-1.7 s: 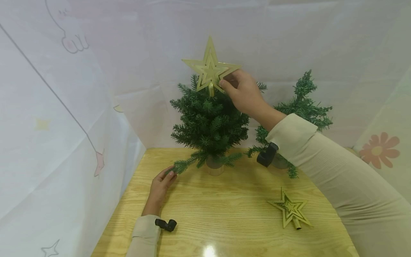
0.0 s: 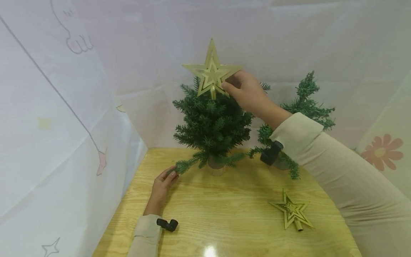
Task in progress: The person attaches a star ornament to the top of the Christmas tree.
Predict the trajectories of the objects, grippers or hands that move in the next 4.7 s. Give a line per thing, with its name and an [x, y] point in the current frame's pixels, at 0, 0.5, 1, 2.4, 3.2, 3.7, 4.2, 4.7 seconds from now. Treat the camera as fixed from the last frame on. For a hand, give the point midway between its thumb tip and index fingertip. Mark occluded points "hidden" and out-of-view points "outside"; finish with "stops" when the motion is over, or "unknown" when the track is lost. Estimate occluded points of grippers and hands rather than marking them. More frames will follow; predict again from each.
right hand: [216, 82] [218, 78] [217, 78] [217, 79] [222, 70] [225, 65] [234, 58] [238, 50]

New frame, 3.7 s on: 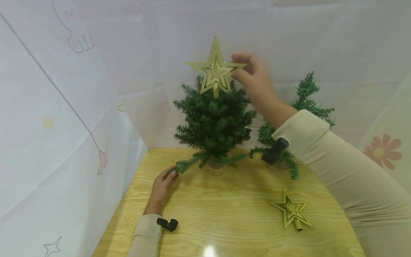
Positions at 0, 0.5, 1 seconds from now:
right hand: [227, 65] [235, 58] [240, 51]

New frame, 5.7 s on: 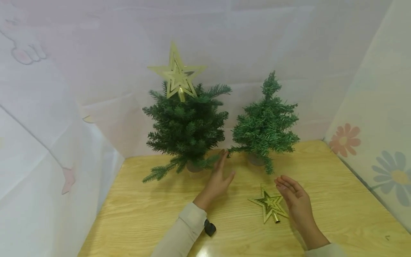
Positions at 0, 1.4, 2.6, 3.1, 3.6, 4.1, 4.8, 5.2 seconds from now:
small gold star tree topper: [269, 203] [269, 203] [269, 203] [268, 203] [269, 203] [270, 198] [272, 194] [272, 193]
right hand: [276, 181] [269, 190] [271, 200] [269, 202] [268, 203] [268, 200] [273, 194] [275, 194]

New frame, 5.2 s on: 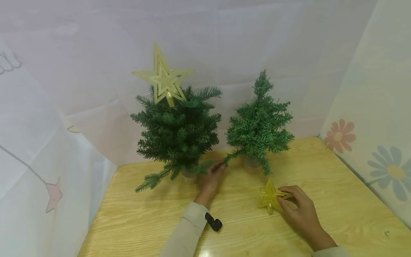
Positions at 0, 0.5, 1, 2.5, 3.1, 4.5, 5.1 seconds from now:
right hand: [273, 196] [272, 196] [271, 199] [268, 200] stops

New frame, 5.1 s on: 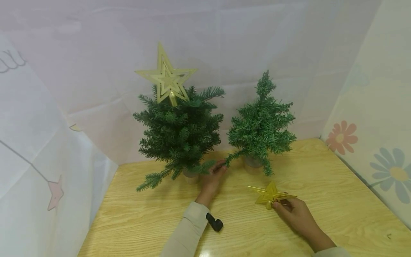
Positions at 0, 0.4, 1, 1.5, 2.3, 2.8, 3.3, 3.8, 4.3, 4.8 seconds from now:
small gold star tree topper: [271, 194] [272, 191] [268, 187] [267, 180] [266, 173] [266, 170] [268, 166] [270, 159] [270, 150] [274, 140]
right hand: [268, 201] [267, 199] [265, 193] [263, 186] [262, 180] [263, 178] [265, 173] [265, 167] [266, 157] [269, 148]

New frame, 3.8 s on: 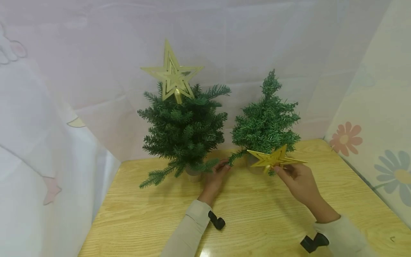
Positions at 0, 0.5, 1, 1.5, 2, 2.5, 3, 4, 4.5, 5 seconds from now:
small gold star tree topper: [274, 158] [274, 150] [278, 140] [278, 134] [278, 124] [279, 118] [280, 109] [278, 99] [277, 89] [276, 81]
right hand: [269, 167] [270, 157] [273, 148] [274, 144] [276, 131] [277, 124] [280, 115] [278, 106] [279, 97] [278, 88]

